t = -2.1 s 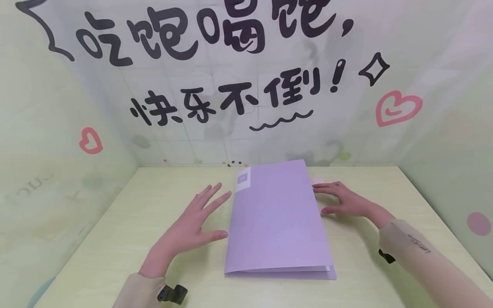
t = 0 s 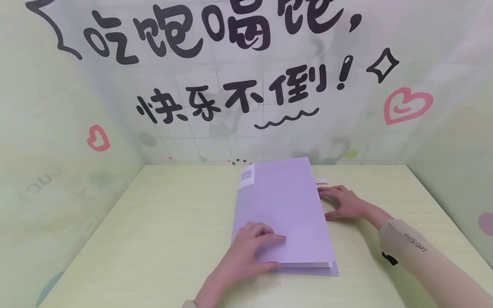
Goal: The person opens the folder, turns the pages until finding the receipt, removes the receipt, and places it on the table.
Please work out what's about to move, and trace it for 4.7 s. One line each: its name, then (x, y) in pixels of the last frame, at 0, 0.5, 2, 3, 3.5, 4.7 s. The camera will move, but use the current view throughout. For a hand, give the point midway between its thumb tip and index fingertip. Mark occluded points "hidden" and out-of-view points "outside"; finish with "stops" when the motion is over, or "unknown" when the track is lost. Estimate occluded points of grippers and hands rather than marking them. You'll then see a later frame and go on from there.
purple folder: (283, 216) (282, 215) (248, 215) (235, 216) (232, 218) (236, 221)
left hand: (276, 253) (276, 255) (209, 219) (145, 217) (130, 224) (139, 245)

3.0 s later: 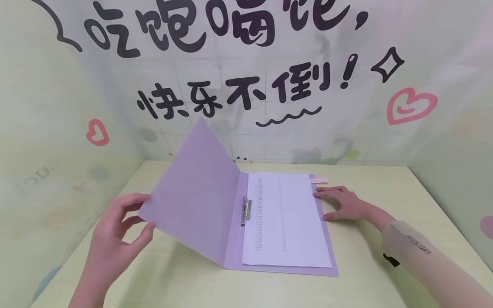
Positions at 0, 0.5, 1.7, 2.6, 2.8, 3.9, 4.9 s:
left hand: (144, 213) (129, 219) (137, 242) (143, 244) (150, 241) stops
right hand: (311, 206) (311, 206) (311, 205) (311, 205) (311, 205) (297, 184) (299, 186)

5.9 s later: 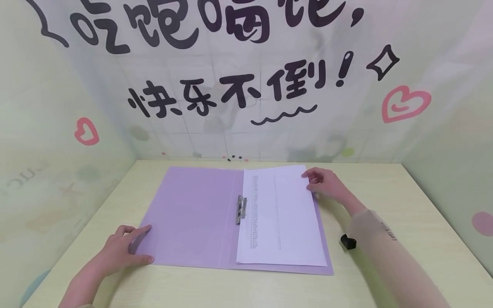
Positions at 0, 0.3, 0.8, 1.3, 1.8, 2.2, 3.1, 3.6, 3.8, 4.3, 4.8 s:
white printed page: (279, 214) (279, 212) (280, 208) (274, 203) (252, 202) (239, 203) (211, 212) stops
right hand: (298, 182) (298, 179) (293, 166) (276, 151) (248, 143) (225, 144) (195, 177) (191, 192) (192, 194) (192, 200) (193, 201)

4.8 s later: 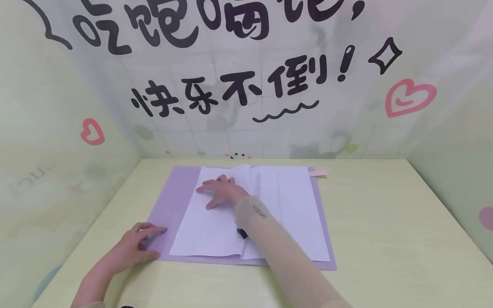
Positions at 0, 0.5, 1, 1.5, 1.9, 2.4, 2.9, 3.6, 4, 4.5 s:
left hand: (157, 243) (157, 239) (175, 244) (180, 250) stops
right hand: (196, 199) (196, 199) (196, 199) (197, 199) (198, 199) (224, 182) (272, 164) (298, 179) stops

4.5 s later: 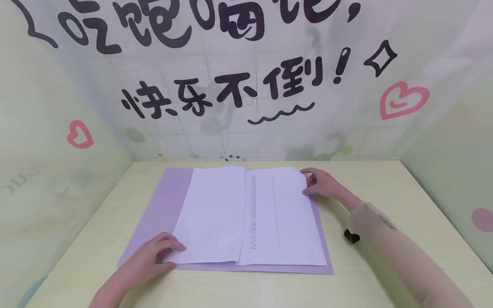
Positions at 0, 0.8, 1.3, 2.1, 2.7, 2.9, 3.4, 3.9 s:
white printed page: (280, 216) (281, 215) (281, 213) (279, 206) (258, 203) (246, 204) (226, 207) (210, 213)
right hand: (295, 181) (296, 181) (295, 178) (287, 159) (257, 144) (243, 142) (214, 145) (196, 160)

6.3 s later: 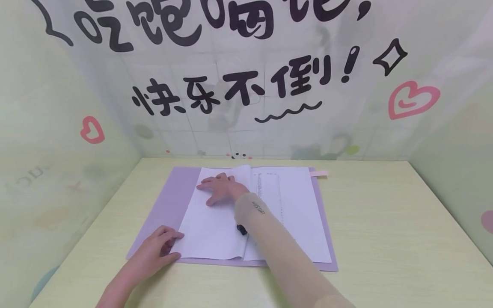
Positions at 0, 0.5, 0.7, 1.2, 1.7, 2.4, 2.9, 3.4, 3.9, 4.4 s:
right hand: (196, 195) (196, 195) (197, 193) (210, 181) (242, 168) (281, 171) (295, 181) (300, 185) stops

